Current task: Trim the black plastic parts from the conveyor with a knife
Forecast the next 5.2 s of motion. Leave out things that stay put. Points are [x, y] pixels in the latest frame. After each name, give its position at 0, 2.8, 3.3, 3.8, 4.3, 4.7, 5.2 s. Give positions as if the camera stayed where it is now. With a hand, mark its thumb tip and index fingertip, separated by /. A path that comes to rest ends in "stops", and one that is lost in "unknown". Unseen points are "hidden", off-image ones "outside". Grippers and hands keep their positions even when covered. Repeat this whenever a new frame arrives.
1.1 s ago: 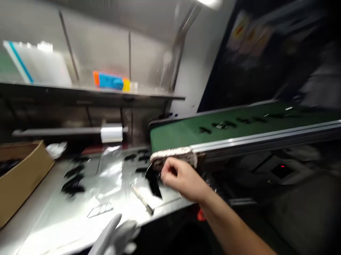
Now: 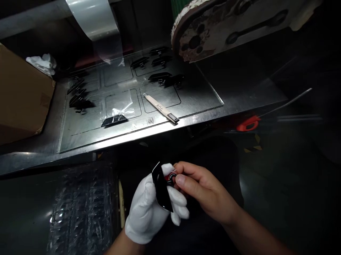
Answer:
black plastic part: [161, 187] hidden [139, 174] [119, 196] [122, 199] [125, 190] [133, 184]
utility knife: [161, 109] [170, 138] [180, 165] [146, 182] [148, 183] [151, 180] [154, 178]
right hand: [174, 175]/[174, 186] [178, 140]/[158, 125] [184, 170]/[164, 155] [136, 241]/[144, 195] [134, 238]/[154, 192] [138, 225]/[157, 184] [142, 213]/[162, 181]

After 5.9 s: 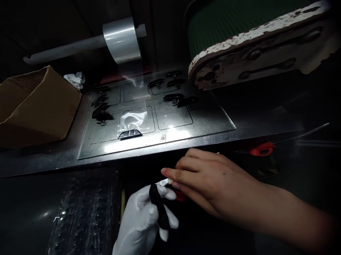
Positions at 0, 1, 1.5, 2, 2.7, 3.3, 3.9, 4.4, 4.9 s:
black plastic part: [159, 206] [154, 207] [137, 193] [138, 192] [141, 192] [134, 194] [142, 186] [166, 184] [171, 172]
utility knife: [168, 182] [165, 182] [164, 196] [163, 193] [166, 194] [182, 156] [207, 118] stops
red air blow gun: [262, 149] [262, 149] [262, 149] [262, 149] [262, 149] [262, 149] [262, 149] [258, 151] [229, 207]
left hand: [155, 201]/[169, 193] [151, 198]/[163, 196] [131, 189]/[136, 178] [130, 188]/[135, 178] [136, 189]/[137, 179] [137, 189]/[134, 180] [132, 186]/[136, 173] [156, 184]/[161, 174] [167, 168]/[168, 167]
right hand: [175, 184]/[162, 174] [175, 183]/[173, 182] [170, 198]/[162, 194] [168, 196]/[162, 189] [179, 198]/[168, 192] [193, 159]/[180, 149] [266, 160]/[261, 157] [243, 152]/[247, 146] [231, 212]/[230, 207]

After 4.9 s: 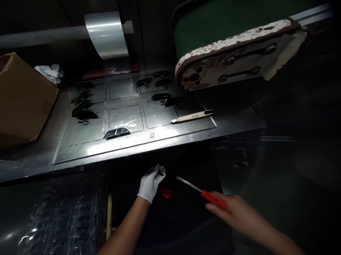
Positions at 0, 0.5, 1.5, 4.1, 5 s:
black plastic part: [160, 171] [163, 176] [149, 181] [123, 123] [123, 123]
utility knife: [193, 116] [193, 116] [193, 116] [188, 120] [122, 126]
red air blow gun: [213, 199] [197, 184] hidden hidden hidden
left hand: [157, 167]/[157, 166] [161, 176]/[160, 175] [147, 181]/[148, 170] unknown
right hand: [214, 203]/[214, 199] [194, 192]/[205, 198] unknown

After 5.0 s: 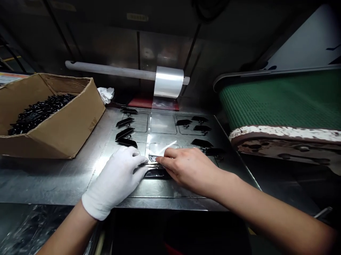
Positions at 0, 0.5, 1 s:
utility knife: [158, 165] [217, 169] [211, 166]
left hand: [147, 165]/[148, 166] [151, 168]/[152, 166] [156, 178]/[157, 182]
right hand: [166, 165]/[158, 162] [233, 175]/[218, 166] [225, 177]/[212, 164]

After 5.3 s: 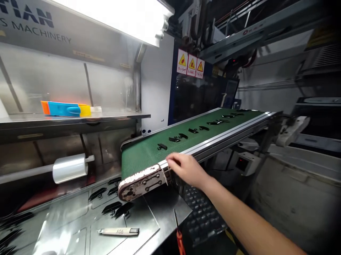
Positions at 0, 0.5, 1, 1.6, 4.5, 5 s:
black plastic part: [162, 147] [135, 195] outside outside hidden hidden
utility knife: [119, 232] [119, 232] [119, 232] [119, 232] [106, 230] outside
right hand: [167, 164]/[165, 165] [153, 153]/[155, 148] outside outside [109, 231]/[107, 228] unknown

